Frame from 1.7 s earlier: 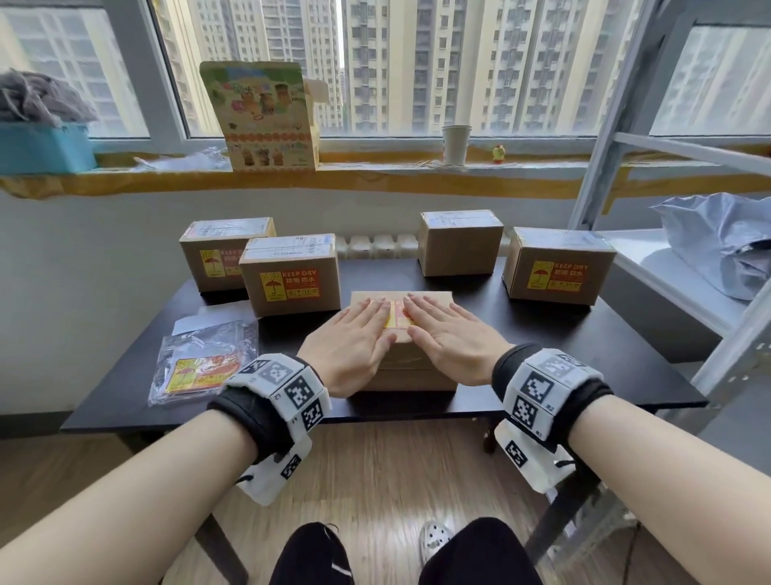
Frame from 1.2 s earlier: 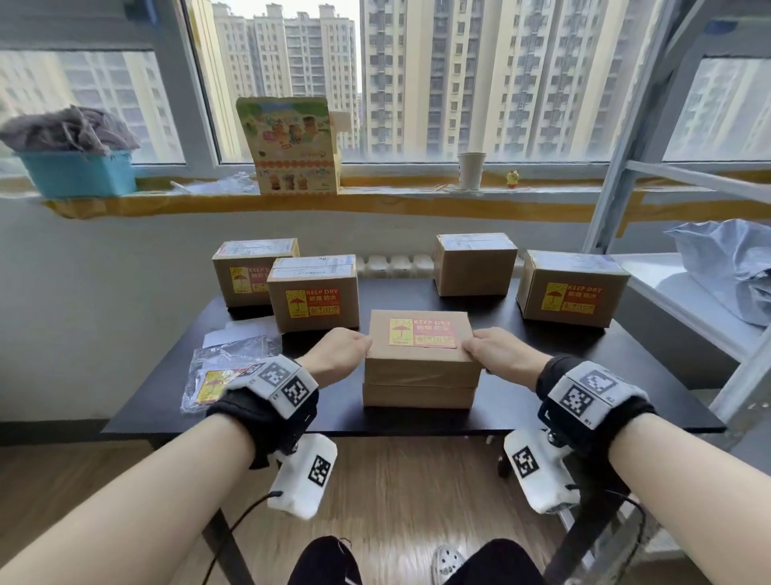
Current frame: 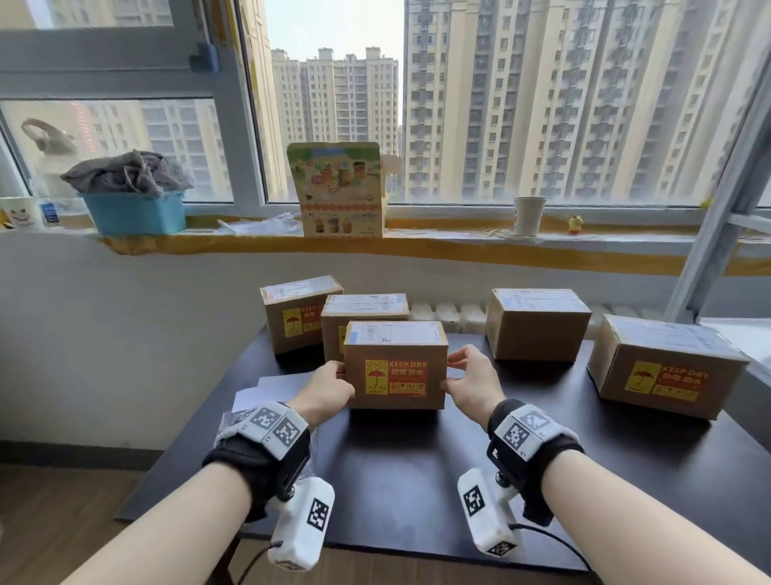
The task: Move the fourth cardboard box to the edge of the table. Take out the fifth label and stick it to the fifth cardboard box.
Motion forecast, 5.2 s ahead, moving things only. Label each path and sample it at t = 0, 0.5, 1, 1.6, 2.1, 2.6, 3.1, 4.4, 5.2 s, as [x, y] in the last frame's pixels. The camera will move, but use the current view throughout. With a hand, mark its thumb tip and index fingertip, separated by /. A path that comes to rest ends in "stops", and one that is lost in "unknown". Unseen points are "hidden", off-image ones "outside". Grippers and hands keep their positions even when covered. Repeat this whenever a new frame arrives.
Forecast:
cardboard box with blue-marked shipping label: [395, 365] [408, 352] stops
clear plastic bag: [235, 425] [235, 425] [235, 425] [260, 451] [261, 443] [283, 422] [305, 406] [286, 407] [294, 410]
red and yellow KEEP DRY label: [256, 471] [256, 471] [256, 471] [249, 471] [253, 462] [272, 445] [295, 431] [263, 433] [269, 436]
left hand: [345, 397]/[351, 374] [360, 388]/[359, 359] [270, 392]/[287, 369] [220, 469]/[224, 440] [225, 465]/[222, 436] [238, 449]/[243, 415] [261, 425]/[266, 391] [236, 428]/[241, 402] [234, 417]/[246, 400]
right hand: [442, 379]/[447, 363] [458, 379]/[458, 346] [400, 390]/[397, 358] [305, 443]/[304, 430] [285, 431]/[311, 407] [342, 411]/[354, 380] [359, 411]/[339, 375] [353, 426]/[322, 404] [317, 419]/[315, 413]

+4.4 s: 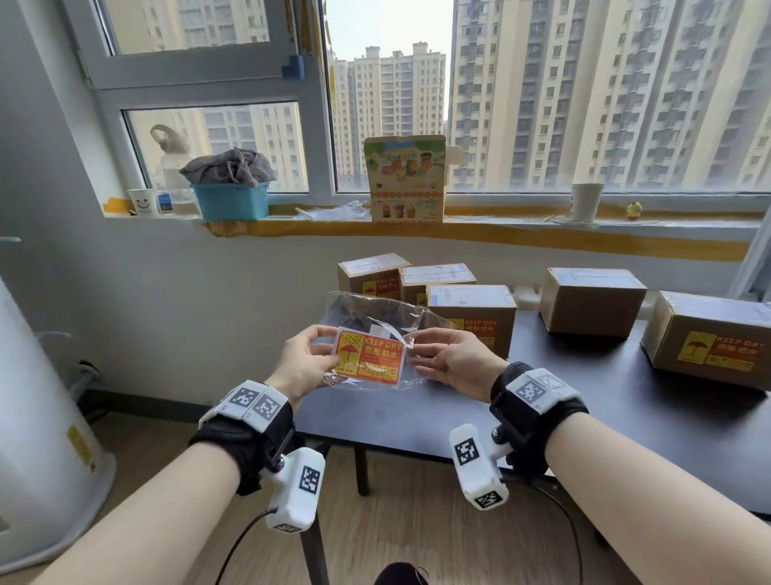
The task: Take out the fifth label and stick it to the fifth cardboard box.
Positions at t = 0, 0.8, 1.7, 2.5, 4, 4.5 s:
clear plastic bag: [379, 344] [384, 348] [355, 379] [366, 377] stops
red and yellow KEEP DRY label: [369, 356] [371, 360] [431, 356] [419, 352] [431, 326] [435, 309]
white label backing paper: hidden hidden hidden hidden [379, 335] [363, 330]
left hand: [339, 359]/[344, 339] [338, 351]/[346, 340] [313, 387]/[320, 374] [389, 355]/[386, 354] [352, 332]/[351, 331] [337, 327]/[339, 328]
right hand: [430, 364]/[407, 344] [402, 357]/[398, 353] [460, 352]/[456, 346] [450, 343]/[453, 331] [454, 319]/[448, 322] [458, 306]/[453, 309]

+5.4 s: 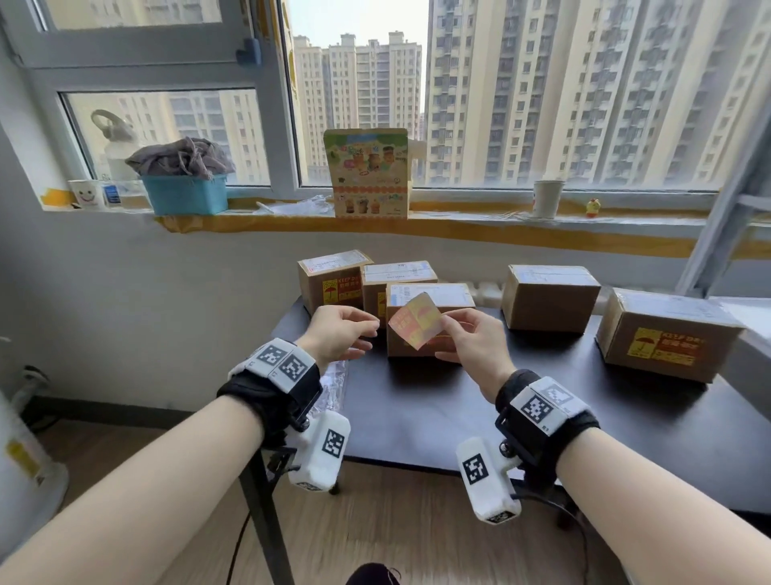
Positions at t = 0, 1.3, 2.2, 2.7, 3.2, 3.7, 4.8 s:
cardboard box with white shipping label: [551, 298] [551, 298] [551, 298] [551, 298] [551, 298] [556, 267] [532, 380]
red and yellow KEEP DRY label: [417, 321] [537, 320] [594, 272] [592, 234] [575, 241] [593, 206] [582, 304]
left hand: [379, 321]/[380, 323] [508, 321]/[514, 325] [516, 270]/[522, 279] [514, 237]/[509, 262] [516, 245]/[508, 270] [516, 216]/[518, 244] [493, 344]/[493, 334]
right hand: [443, 317]/[437, 320] [565, 323]/[579, 320] [617, 271]/[614, 282] [637, 217]/[610, 244] [587, 226]/[593, 253] [616, 200]/[608, 219] [614, 319]/[600, 315]

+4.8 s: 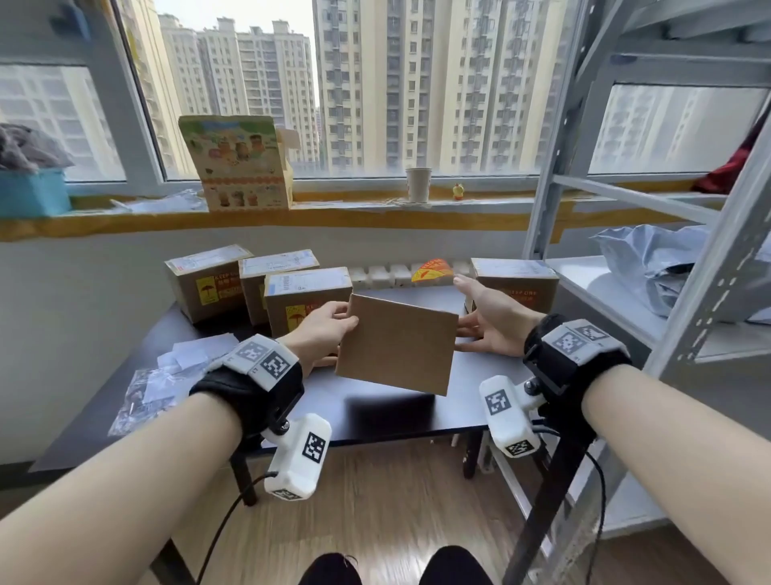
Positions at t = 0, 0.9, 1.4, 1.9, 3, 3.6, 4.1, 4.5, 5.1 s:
red and yellow KEEP DRY label: [431, 270] [412, 283] [408, 269] [387, 303] [388, 321] stops
left hand: [358, 315]/[360, 308] [354, 318]/[358, 323] [385, 301]/[373, 302] [368, 299]/[363, 308] [370, 313]/[359, 319] [375, 320]/[374, 297] [381, 335]/[380, 310] [378, 335]/[368, 311] [384, 352]/[383, 317]
right hand: [454, 279]/[448, 279] [433, 293]/[429, 277] [418, 264]/[423, 272] [408, 293]/[412, 306] [405, 315]/[418, 327] [373, 355]/[393, 296] [373, 377]/[384, 304] [390, 372]/[401, 302] [382, 387]/[384, 313]

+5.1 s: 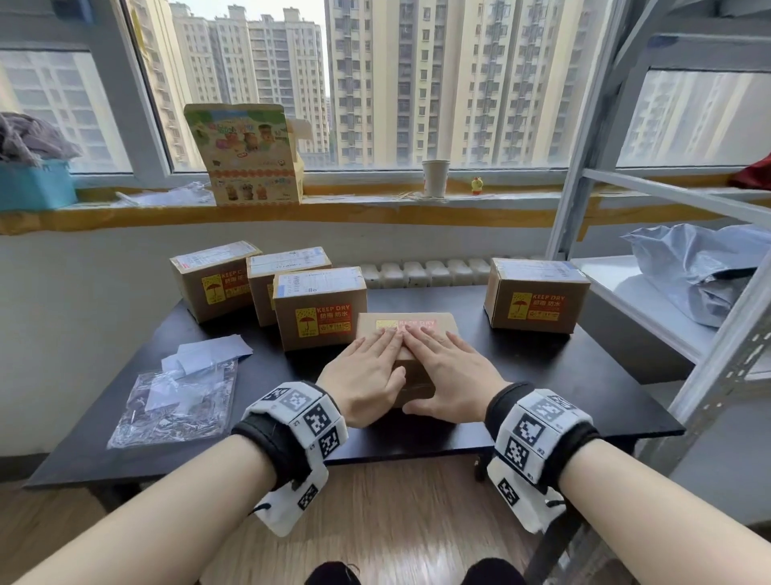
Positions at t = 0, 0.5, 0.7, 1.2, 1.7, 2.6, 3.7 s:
cardboard box with white shipping label: [408, 361] [408, 361] [408, 361] [408, 361] [408, 361] [408, 361] [438, 326]
red and yellow KEEP DRY label: [405, 329] [405, 329] [405, 329] [405, 329] [405, 329] [405, 329] [439, 331]
left hand: [402, 364]/[400, 325] [391, 358]/[383, 325] [389, 320]/[377, 301] [387, 313]/[372, 316] [389, 313]/[371, 319] [348, 322]/[353, 343] [388, 353]/[389, 325]
right hand: [400, 402]/[401, 321] [420, 377]/[427, 321] [426, 319]/[431, 312] [408, 310]/[429, 317] [411, 301]/[427, 313] [452, 304]/[452, 319] [479, 339]/[484, 324]

